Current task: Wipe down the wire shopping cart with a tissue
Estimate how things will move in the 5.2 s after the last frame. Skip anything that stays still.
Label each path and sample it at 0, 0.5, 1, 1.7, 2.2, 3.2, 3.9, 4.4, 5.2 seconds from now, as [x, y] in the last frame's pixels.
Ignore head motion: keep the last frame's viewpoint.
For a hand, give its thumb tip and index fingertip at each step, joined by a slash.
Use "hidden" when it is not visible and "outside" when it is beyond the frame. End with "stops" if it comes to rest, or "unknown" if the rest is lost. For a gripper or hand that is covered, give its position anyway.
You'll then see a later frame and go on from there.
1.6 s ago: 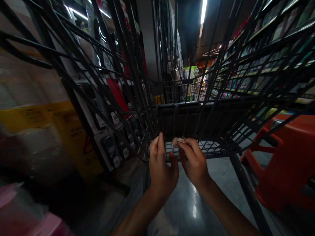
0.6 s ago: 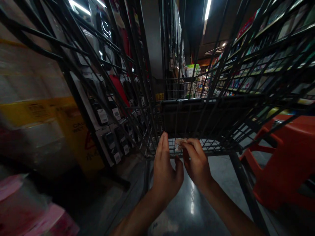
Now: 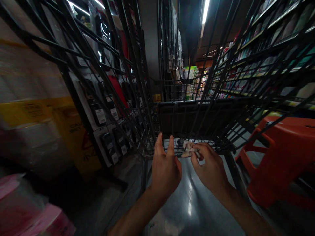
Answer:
crumpled white tissue: [188, 149] [180, 137] [187, 142] [177, 136] [191, 132] [190, 149] [193, 137] [201, 143] [203, 134]
right hand: [195, 152]/[190, 148] [183, 141]/[180, 133] [193, 144]/[187, 141] [178, 141]/[176, 133] [195, 138]/[190, 134] [198, 151]/[190, 148] [195, 140]/[191, 136] [207, 148]/[200, 145] [204, 139]/[198, 136]

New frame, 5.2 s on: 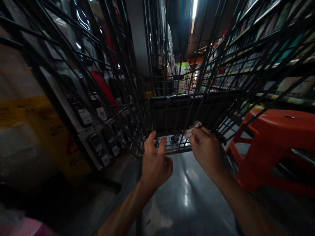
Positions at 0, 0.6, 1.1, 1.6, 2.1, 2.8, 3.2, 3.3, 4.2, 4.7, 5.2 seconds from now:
crumpled white tissue: [193, 130] [210, 125] [201, 128] [200, 129] [214, 123] [209, 128] [203, 140] [200, 141] [182, 146] [197, 143] [187, 137]
left hand: [164, 156]/[165, 138] [163, 157]/[167, 147] [165, 157]/[168, 148] [163, 158]/[165, 150] [163, 158]/[165, 151] [164, 155]/[164, 138] [163, 156]/[165, 136] [163, 157]/[166, 137] [164, 156]/[167, 146] [166, 161]/[165, 145] [164, 161]/[160, 141]
right hand: [195, 135]/[188, 132] [216, 134]/[209, 129] [203, 135]/[199, 139] [203, 137]/[200, 142] [220, 129]/[214, 128] [211, 134]/[208, 138] [210, 145]/[204, 142] [208, 146]/[202, 142] [186, 150]/[183, 152] [203, 149]/[199, 147] [186, 139]/[184, 140]

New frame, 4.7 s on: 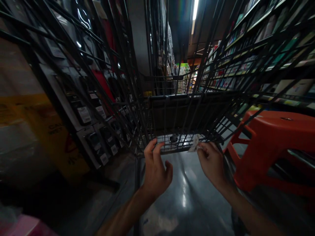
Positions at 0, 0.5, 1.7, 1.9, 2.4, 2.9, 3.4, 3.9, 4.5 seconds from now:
crumpled white tissue: [195, 143] [185, 136] [179, 140] [178, 145] [182, 153] [171, 141] [171, 145] [192, 151] [166, 149]
left hand: [164, 160]/[163, 143] [162, 160]/[158, 140] [158, 154]/[157, 139] [158, 148]/[158, 140] [156, 146]/[159, 141] [156, 146]/[159, 142] [155, 148]/[158, 141] stops
right hand: [201, 148]/[196, 147] [184, 138]/[182, 139] [182, 142]/[179, 140] [180, 145]/[179, 149] [182, 155]/[184, 160] [174, 141]/[172, 136] [174, 147]/[171, 145] [194, 156]/[192, 155] [168, 157]/[160, 148]

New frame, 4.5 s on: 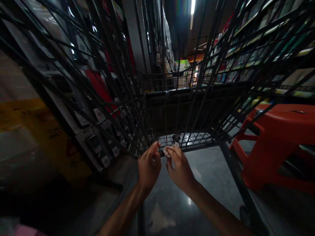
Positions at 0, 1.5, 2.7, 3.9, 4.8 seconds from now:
crumpled white tissue: [168, 150] [203, 144] [192, 158] [187, 153] [222, 125]
left hand: [155, 151]/[159, 142] [147, 159]/[156, 146] [152, 186]/[158, 164] [172, 164]/[172, 145] [167, 134]/[153, 115]
right hand: [171, 158]/[162, 149] [208, 147]/[202, 140] [197, 162]/[191, 158] [189, 153]/[187, 155] [224, 129]/[225, 126]

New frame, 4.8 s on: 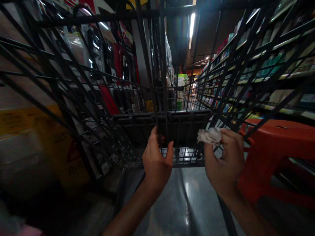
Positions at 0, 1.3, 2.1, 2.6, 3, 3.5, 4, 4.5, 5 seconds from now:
crumpled white tissue: [209, 136] [198, 160] [211, 134] [198, 155] [223, 126] [193, 111] [185, 112] [177, 107] [214, 107]
left hand: [168, 142]/[157, 126] [166, 140]/[159, 131] [166, 141]/[162, 133] [166, 141]/[162, 132] [165, 143]/[161, 134] [165, 148]/[164, 139] [169, 146]/[166, 140] [169, 142]/[167, 135] [166, 139]/[163, 136]
right hand: [211, 140]/[211, 137] [201, 163]/[195, 160] [211, 139]/[204, 134] [203, 157]/[195, 153] [224, 130]/[227, 118] [197, 113]/[188, 103] [190, 116]/[181, 107] [184, 113]/[173, 99] [212, 111]/[203, 104]

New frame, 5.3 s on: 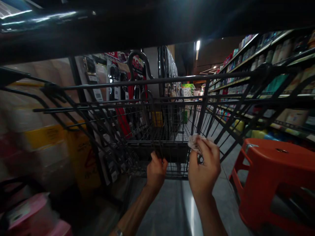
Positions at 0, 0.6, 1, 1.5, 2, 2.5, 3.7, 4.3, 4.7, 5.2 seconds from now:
crumpled white tissue: [196, 143] [188, 159] [210, 153] [210, 146] [198, 153] [195, 139] [189, 162] [199, 159] [206, 146] [200, 155]
left hand: [163, 159]/[160, 156] [159, 157]/[151, 147] [175, 155]/[176, 144] [179, 149]/[182, 137] [177, 146]/[178, 134] [178, 148]/[179, 136] [178, 149]/[180, 136] [177, 149]/[180, 136] [178, 149]/[180, 136] [181, 148]/[181, 136]
right hand: [197, 147]/[193, 138] [188, 156]/[183, 155] [212, 154]/[208, 152] [208, 149]/[207, 144] [198, 155]/[195, 151] [201, 148]/[193, 137] [191, 160]/[187, 161] [199, 161]/[197, 163] [206, 150]/[204, 143] [198, 156]/[197, 153]

